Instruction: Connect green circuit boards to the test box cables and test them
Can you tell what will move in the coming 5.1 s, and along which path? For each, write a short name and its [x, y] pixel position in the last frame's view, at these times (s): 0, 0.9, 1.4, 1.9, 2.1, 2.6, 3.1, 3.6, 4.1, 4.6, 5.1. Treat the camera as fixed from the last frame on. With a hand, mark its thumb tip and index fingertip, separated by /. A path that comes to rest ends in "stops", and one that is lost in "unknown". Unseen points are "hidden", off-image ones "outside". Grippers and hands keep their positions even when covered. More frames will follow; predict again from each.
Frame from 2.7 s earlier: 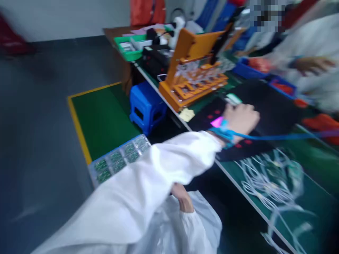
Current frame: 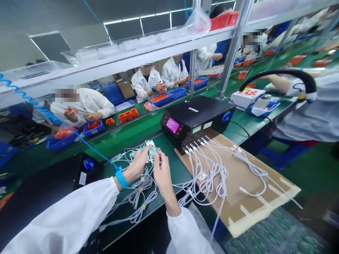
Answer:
stack of green circuit boards: [150, 152] [146, 154] [146, 152] [147, 151] [147, 150] [143, 146] [148, 150] [151, 153] [154, 155] stops
white test cable: [183, 196] [169, 198] [166, 199] [166, 200] [167, 200] [163, 197] [164, 200] [165, 204] [165, 205] [167, 207] [167, 208]
white test cable: [180, 185] hidden hidden hidden hidden hidden hidden [170, 201] stops
right hand: [156, 153]/[154, 150] [160, 162]/[162, 160] [153, 162]/[153, 161] [154, 161]/[154, 160] [154, 161]/[155, 160] [157, 157]/[157, 161] unknown

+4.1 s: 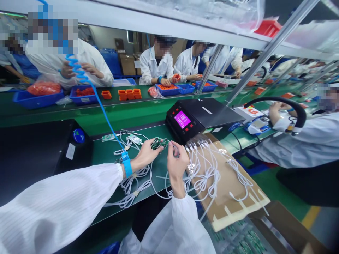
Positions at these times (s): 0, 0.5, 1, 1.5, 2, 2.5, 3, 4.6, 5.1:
stack of green circuit boards: [159, 144] [159, 146] [159, 146] [160, 147] [160, 149] [161, 149] [160, 148] hidden [169, 142]
white test cable: [158, 194] [158, 196] [158, 197] [158, 197] [159, 198] [159, 198] [158, 198] hidden [167, 196]
left hand: [165, 146]/[165, 142] [165, 150]/[167, 143] [166, 150]/[168, 141] [165, 151]/[169, 142] [165, 154]/[171, 145] [166, 153]/[171, 144] [165, 153]/[168, 149] unknown
right hand: [172, 143]/[170, 142] [171, 143]/[170, 143] [171, 142]/[171, 143] [172, 143]/[171, 144] [172, 144]/[171, 145] [171, 144]/[169, 145] [170, 144]/[168, 145] [177, 167]/[175, 161] [180, 164]/[174, 163]

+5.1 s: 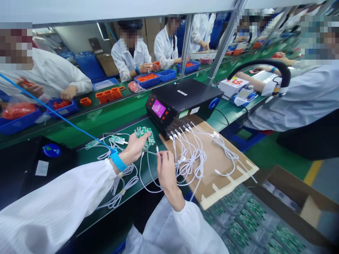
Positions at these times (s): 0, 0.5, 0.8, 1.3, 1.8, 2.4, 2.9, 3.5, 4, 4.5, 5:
stack of green circuit boards: [144, 135] [145, 135] [146, 135] [146, 135] [147, 137] [150, 138] [158, 144] [161, 144] [157, 142] [158, 143] [156, 140]
right hand: [159, 154]/[156, 155] [158, 154]/[156, 155] [159, 154]/[156, 154] [158, 154]/[155, 155] [159, 154]/[156, 155] [169, 143]/[167, 139] [168, 143]/[166, 140] [168, 143]/[165, 141] [166, 141]/[166, 139] [167, 139]/[166, 140] [164, 138]/[163, 139]

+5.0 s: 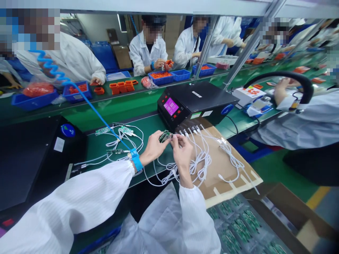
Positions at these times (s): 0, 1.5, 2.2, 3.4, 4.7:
stack of green circuit boards: [165, 136] [171, 148] [173, 150] [171, 158] [168, 172]
white test cable: [159, 179] [162, 178] [162, 179] hidden [161, 159]
white test cable: [172, 173] [175, 175] [175, 176] [174, 176] [190, 190]
left hand: [170, 139]/[170, 139] [179, 145]/[177, 144] [181, 145]/[177, 143] [179, 153]/[174, 150] [176, 167]/[171, 166]
right hand: [174, 135]/[173, 136] [182, 171]/[180, 167] [182, 170]/[180, 167] [185, 175]/[181, 176] [189, 168]/[183, 166]

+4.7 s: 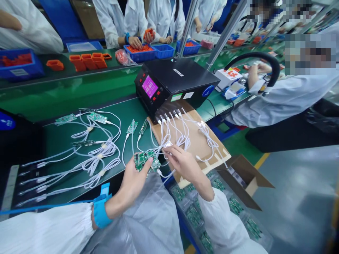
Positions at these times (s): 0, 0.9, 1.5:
stack of green circuit boards: [146, 160] [157, 158] [169, 154]
white test cable: [168, 176] [175, 171] [179, 174]
white test cable: [179, 141] [188, 150] [192, 145]
left hand: [154, 155]/[150, 154] [162, 153]/[159, 156] [179, 153]/[178, 152]
right hand: [168, 154]/[163, 152] [190, 166]/[187, 160] [185, 152]/[185, 149]

